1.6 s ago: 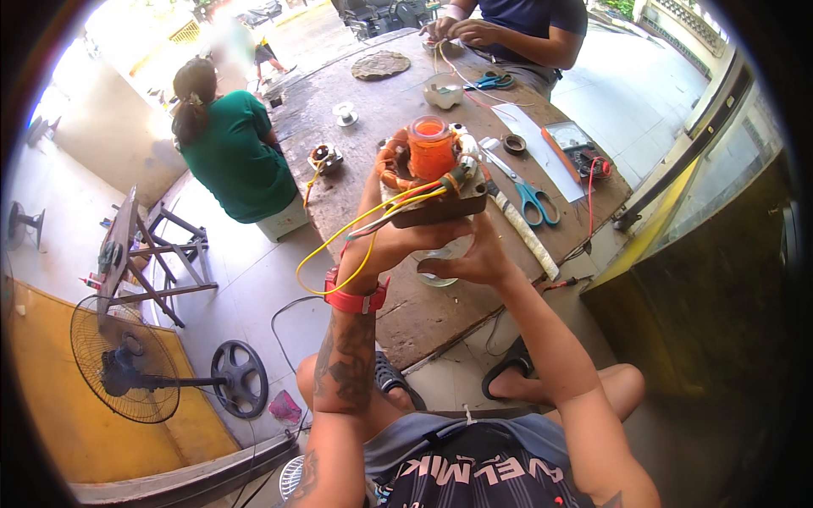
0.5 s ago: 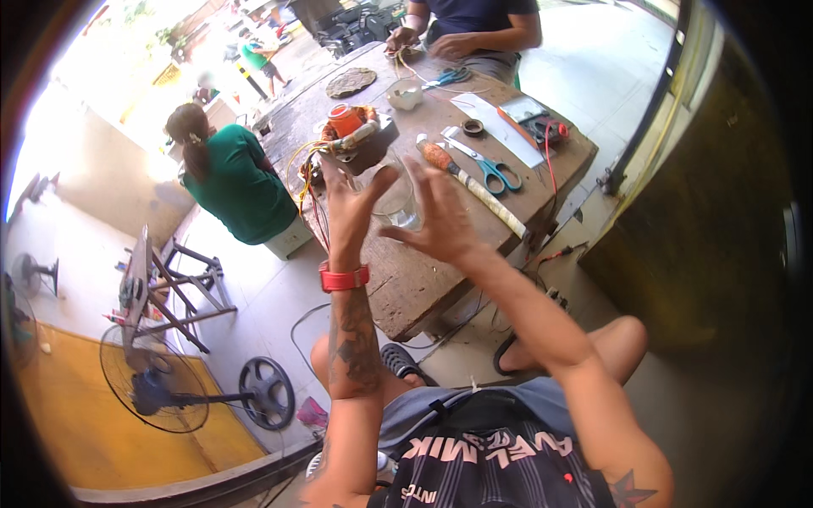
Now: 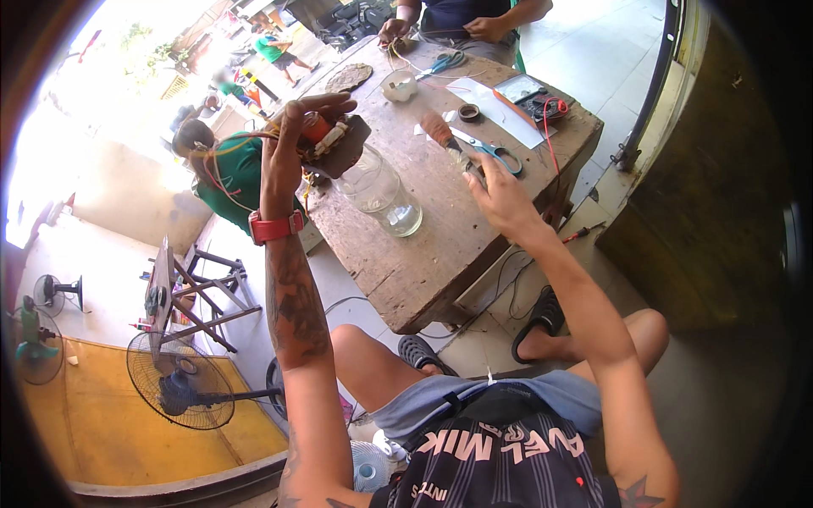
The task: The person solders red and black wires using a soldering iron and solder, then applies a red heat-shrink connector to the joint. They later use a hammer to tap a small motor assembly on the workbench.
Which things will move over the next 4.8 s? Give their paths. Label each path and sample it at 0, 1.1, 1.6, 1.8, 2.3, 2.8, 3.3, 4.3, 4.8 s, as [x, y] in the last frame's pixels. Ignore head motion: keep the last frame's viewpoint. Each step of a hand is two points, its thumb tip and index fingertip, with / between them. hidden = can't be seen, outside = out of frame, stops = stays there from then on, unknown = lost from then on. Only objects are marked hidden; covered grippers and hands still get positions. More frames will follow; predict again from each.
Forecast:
glass Coca-Cola bottle with orange neck: [375, 188] [385, 189] [369, 177] [373, 176] [392, 187] [394, 191] [382, 183] [392, 192] [380, 186]
hammer with orange head and white wrapped handle: [467, 165] [416, 215] [444, 207] [453, 200] [445, 210] [440, 225] [474, 204] [456, 225] [476, 208]
left hand: [276, 99]/[338, 93] [265, 105]/[297, 88] [278, 94]/[292, 87] [288, 94]/[316, 93] [264, 112]/[304, 93] [261, 118]/[292, 97] [265, 113]/[291, 96] [248, 113]/[291, 91] [283, 97]/[320, 106]
right hand: [468, 180]/[473, 158] [396, 232]/[406, 185] [404, 238]/[401, 191] [409, 227]/[413, 181] [414, 248]/[416, 194] [404, 245]/[402, 199] [434, 240]/[430, 195] [426, 256]/[414, 209] [429, 247]/[434, 192]

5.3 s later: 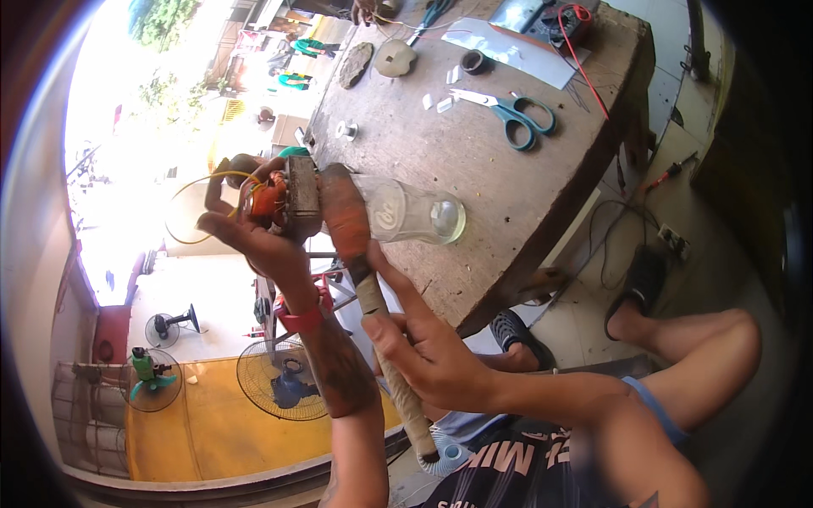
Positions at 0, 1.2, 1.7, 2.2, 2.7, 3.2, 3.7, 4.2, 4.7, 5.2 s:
motor stator with copper windings and wires: [292, 198] [292, 180] [235, 185] [434, 325] [487, 271] [449, 308] [420, 320] [429, 315] [383, 312] [236, 315]
glass Coca-Cola bottle with orange neck: [391, 210] [363, 214] [393, 177] [364, 203] [364, 203] [364, 203] [364, 203] [364, 203] [364, 203] [362, 258]
hammer with orange head and white wrapped handle: [373, 305] [475, 181] stops
left hand: [195, 225]/[231, 167] [313, 167]/[250, 146] [234, 179]/[203, 171] [387, 321]/[402, 298] [378, 313]/[415, 279] [387, 339]/[421, 256] [356, 313]/[413, 272] [369, 306]/[430, 277] [325, 319]/[370, 263] [242, 361]/[212, 255]
right hand: [391, 322]/[402, 233] [446, 227]/[421, 147] [420, 240]/[420, 155] [446, 308]/[429, 307] [495, 185]/[461, 247] [487, 251]/[440, 279] [415, 315]/[396, 294] [405, 313]/[397, 299] [361, 237]/[338, 146] [386, 281]/[339, 226]

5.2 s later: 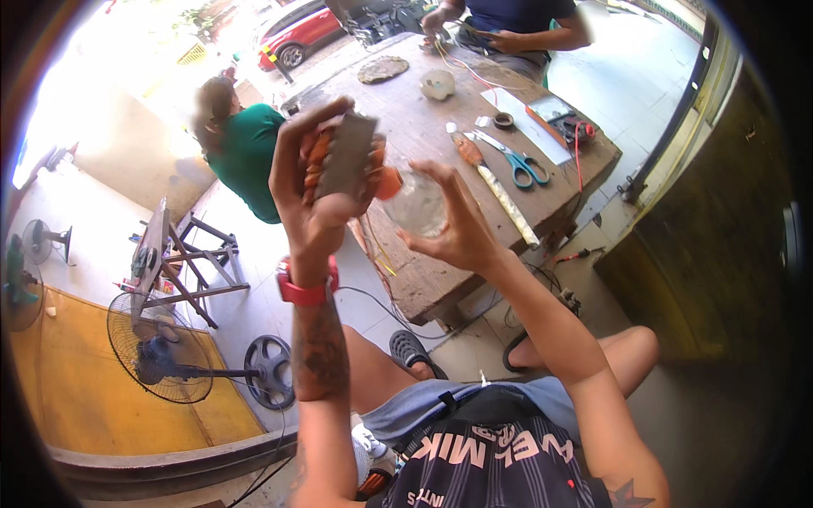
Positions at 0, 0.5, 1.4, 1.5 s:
motor stator with copper windings and wires: [343, 163] [407, 123] [410, 145] [410, 143]
glass Coca-Cola bottle with orange neck: [412, 201] [430, 178] [432, 196] [432, 197]
left hand: [344, 208]/[331, 97] [385, 110]/[386, 83] [435, 187]/[429, 140] [435, 185]/[429, 140]
right hand: [405, 234]/[417, 163] [398, 157]/[433, 81] [415, 225]/[438, 159] [413, 223]/[437, 156]

